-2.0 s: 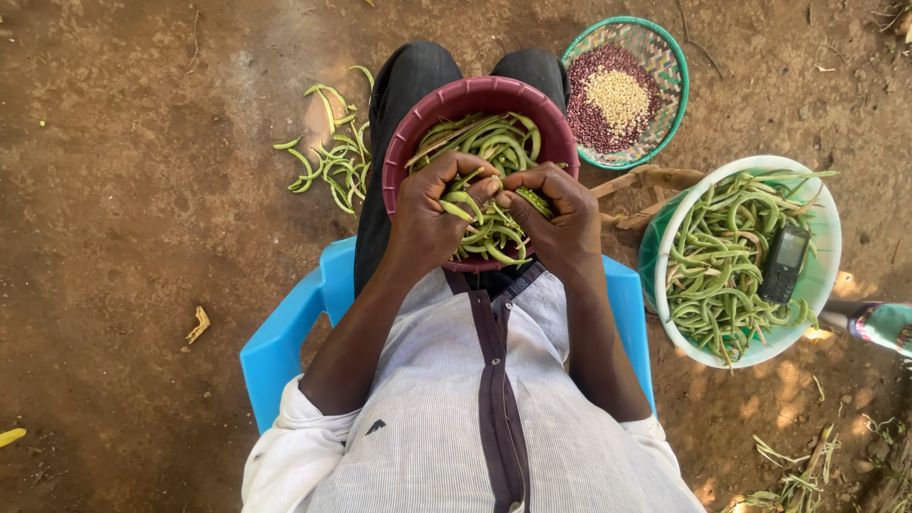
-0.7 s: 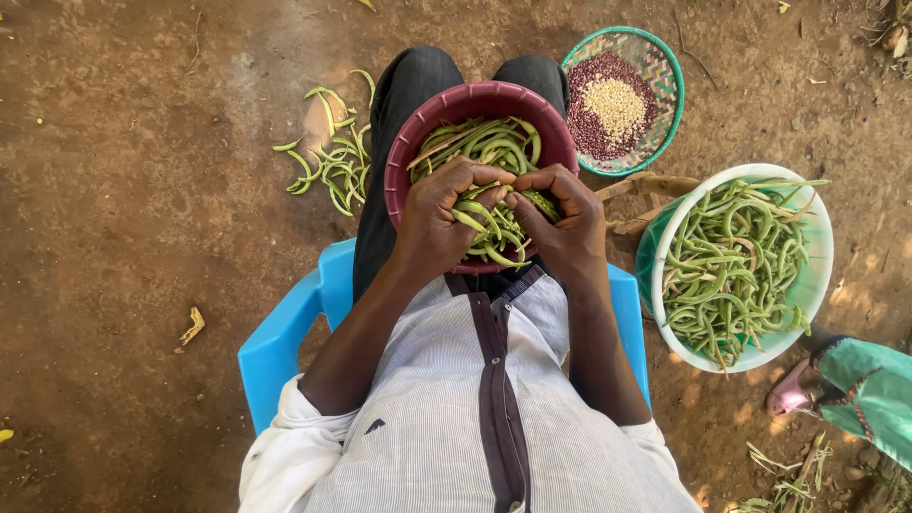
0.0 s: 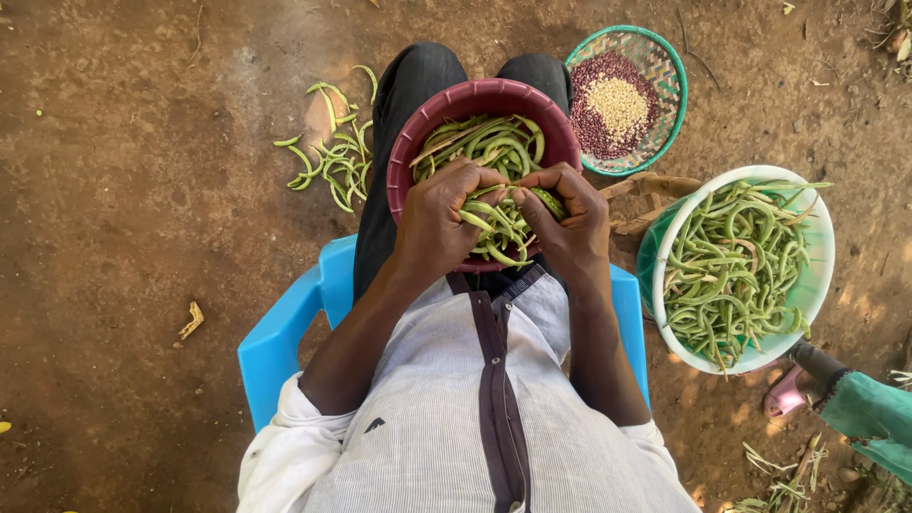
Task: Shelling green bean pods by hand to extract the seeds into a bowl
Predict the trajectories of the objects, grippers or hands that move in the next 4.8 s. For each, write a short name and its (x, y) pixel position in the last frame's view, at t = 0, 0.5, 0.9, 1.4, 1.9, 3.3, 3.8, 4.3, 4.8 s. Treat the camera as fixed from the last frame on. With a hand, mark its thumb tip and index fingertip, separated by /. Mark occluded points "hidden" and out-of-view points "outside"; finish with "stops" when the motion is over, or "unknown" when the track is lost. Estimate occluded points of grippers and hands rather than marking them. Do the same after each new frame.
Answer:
bunch of green bean pods: (479, 215) (464, 215) (468, 218) (454, 204) (476, 216) (468, 203) (463, 198) (472, 214) (463, 195)
green bean pod: (543, 201) (534, 209) (534, 208) (541, 195) (521, 203) (506, 193) (503, 198) stops
left hand: (506, 185)/(512, 179) (491, 186)/(497, 195) (498, 190)/(501, 205) (483, 175)/(486, 180) (519, 200)/(521, 181) (499, 181)/(498, 171) (491, 176)/(501, 171) (503, 186)/(503, 178) (490, 174)/(500, 176)
right hand: (516, 190)/(521, 183) (505, 196)/(508, 181) (507, 198)/(505, 190) (511, 184)/(511, 173) (545, 170)/(529, 128) (512, 186)/(498, 193) (506, 188)/(489, 201) (512, 190)/(505, 209) (510, 189)/(491, 201)

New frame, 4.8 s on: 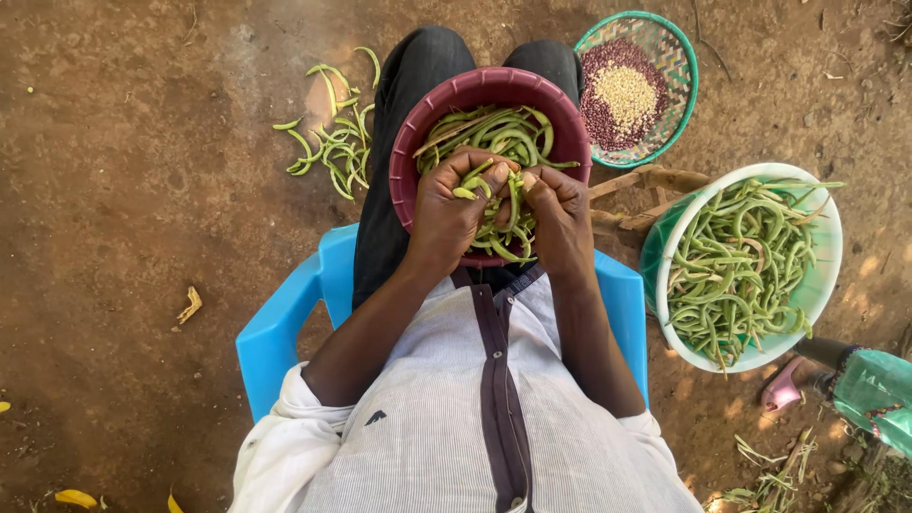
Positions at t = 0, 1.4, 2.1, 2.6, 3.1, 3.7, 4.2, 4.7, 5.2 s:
bunch of green bean pods: (472, 187) (354, 146) (483, 183) (495, 198) (487, 192) (478, 188) (451, 160) (470, 185) (475, 183)
green bean pod: (514, 197) (539, 163) (530, 167) (530, 167) (524, 166) (519, 170) (499, 168) (503, 160) (498, 152)
left hand: (500, 165)/(511, 167) (376, 108)/(369, 101) (525, 171)/(522, 165) (531, 168)/(527, 157) (519, 168)/(521, 157) (508, 166)/(515, 147) (490, 142)/(491, 144) (522, 176)/(523, 173) (516, 165)/(515, 172)
right hand: (521, 181)/(500, 193) (535, 183)/(540, 159) (529, 183)/(542, 165) (535, 176)/(543, 162) (524, 182)/(543, 166) (526, 183)/(545, 166) (499, 212)/(498, 193) (507, 206)/(505, 196) (507, 192)/(499, 185)

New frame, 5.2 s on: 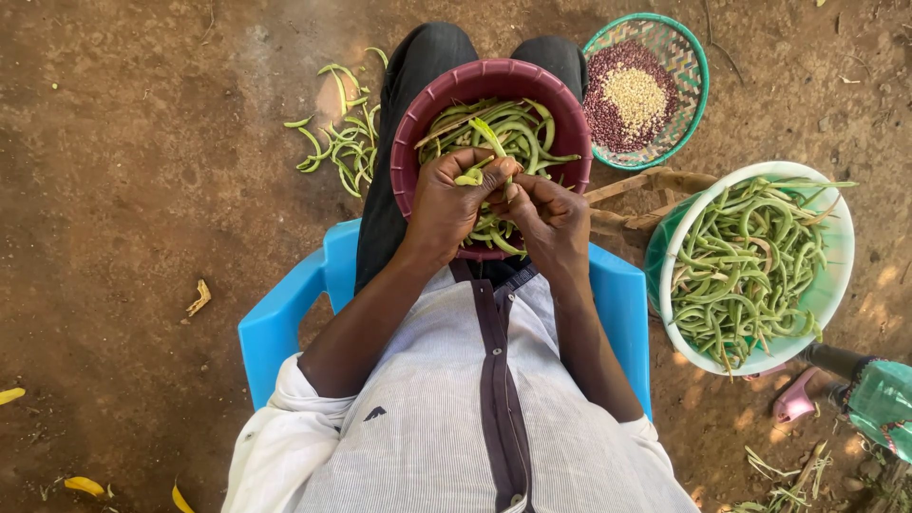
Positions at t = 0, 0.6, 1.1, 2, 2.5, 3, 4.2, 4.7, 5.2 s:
bunch of green bean pods: (472, 175) (463, 176) (462, 171) (453, 168) (455, 174) (448, 169) (456, 168) (461, 175) (470, 176)
green bean pod: (494, 145) (496, 153) (493, 161) (487, 172) (489, 177) (485, 173) (496, 168) (499, 175) (501, 148)
left hand: (511, 158)/(511, 165) (517, 164)/(512, 172) (508, 152)/(512, 167) (494, 149)/(500, 162) (499, 154)/(503, 172) (485, 145)/(490, 159) (498, 152)/(502, 156) (504, 155)/(514, 163) (515, 168)/(513, 152)
right hand: (503, 185)/(496, 179) (509, 190)/(497, 196) (501, 189)/(494, 184) (495, 190)/(488, 181) (499, 188)/(490, 193) (494, 184)/(488, 178) (496, 188)/(492, 174) (503, 186)/(496, 187) (521, 169)/(509, 168)

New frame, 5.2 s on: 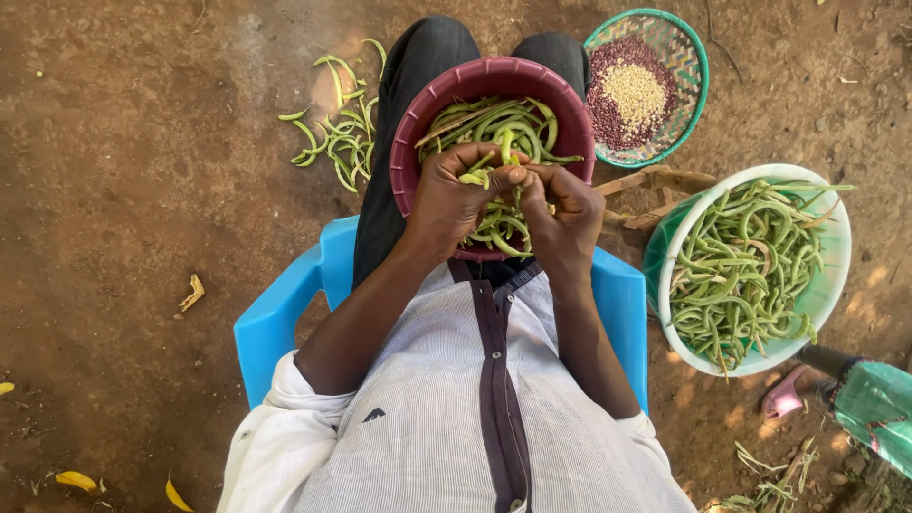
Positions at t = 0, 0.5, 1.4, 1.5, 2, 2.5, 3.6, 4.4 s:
bunch of green bean pods: (475, 177) (481, 189) (477, 173) (473, 173) (469, 166) (464, 159) (435, 156) (472, 192)
green bean pod: (507, 150) (518, 149) (520, 146) (515, 148) (507, 142) (502, 141) (462, 202) (548, 135)
left hand: (522, 170)/(519, 153) (515, 157)/(525, 147) (519, 165)/(520, 153) (514, 163)/(512, 153) (506, 147)/(497, 145) (504, 139)/(495, 144) (459, 138)/(475, 133) (497, 177)/(490, 168)
right hand: (528, 172)/(516, 171) (537, 168)/(527, 160) (541, 164)/(532, 165) (536, 165)/(527, 165) (513, 169)/(514, 154) (514, 180)/(515, 165) (479, 226)/(470, 210) (584, 155)/(577, 134)

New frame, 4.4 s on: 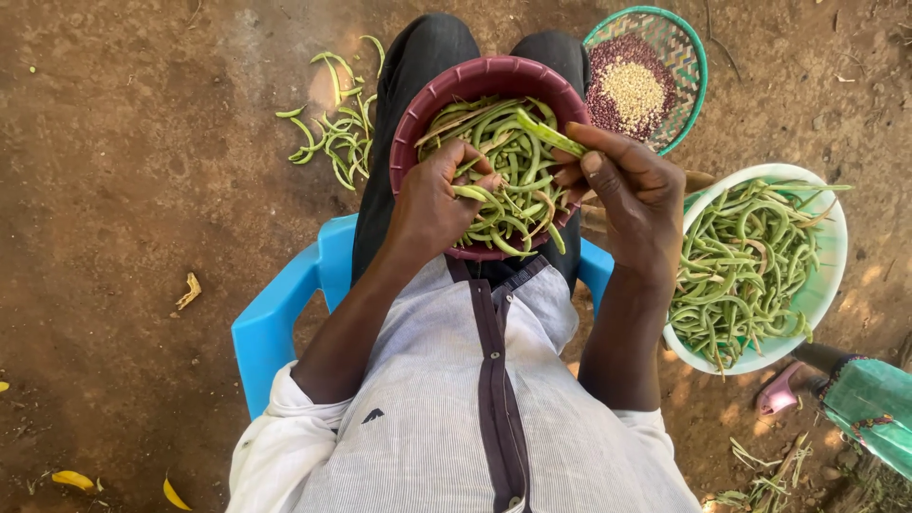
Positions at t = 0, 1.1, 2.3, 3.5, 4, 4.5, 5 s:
bunch of green bean pods: (473, 192) (445, 148) (463, 157) (462, 163) (457, 169) (465, 180) (474, 187)
green bean pod: (550, 135) (606, 59) (291, 179) stops
green bean pod: hidden (464, 198) (512, 148) (515, 151) (504, 158) (514, 149) (520, 157)
left hand: (498, 177)/(491, 168) (488, 140)/(513, 139) (515, 151)/(514, 155) (516, 152)/(519, 152) (508, 154)/(510, 160) (518, 168)/(514, 156) (509, 155)/(521, 149)
right hand: (586, 156)/(579, 134) (586, 97)/(624, 59) (517, 182)/(511, 166) (520, 174)/(513, 168) (508, 179)/(502, 182) (520, 171)/(514, 172) (534, 170)/(524, 166)

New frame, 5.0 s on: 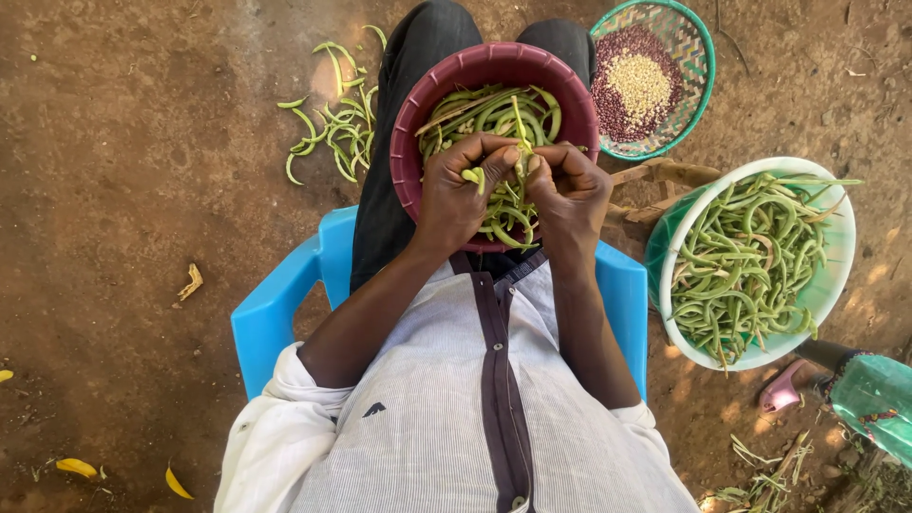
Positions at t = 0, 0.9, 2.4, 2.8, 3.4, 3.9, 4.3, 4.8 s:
bunch of green bean pods: (475, 177) (494, 195) (486, 179) (474, 169) (474, 175) (487, 183) (468, 161) (465, 158)
green bean pod: (522, 147) (513, 143) (524, 147) (510, 136) (503, 130) (521, 141) (516, 151) (513, 156)
left hand: (510, 145)/(522, 139) (516, 153)/(512, 158) (528, 156)/(525, 148) (517, 147)/(507, 142) (506, 141)/(502, 144) (519, 148)/(526, 160) (520, 141)/(512, 138) (518, 147)/(520, 149)
right hand: (536, 160)/(525, 156) (531, 161)/(528, 163) (516, 172)/(509, 160) (496, 169)/(495, 171) (506, 168)/(519, 141) (527, 156)/(532, 136) (520, 158)/(524, 150) (525, 165)/(520, 164)

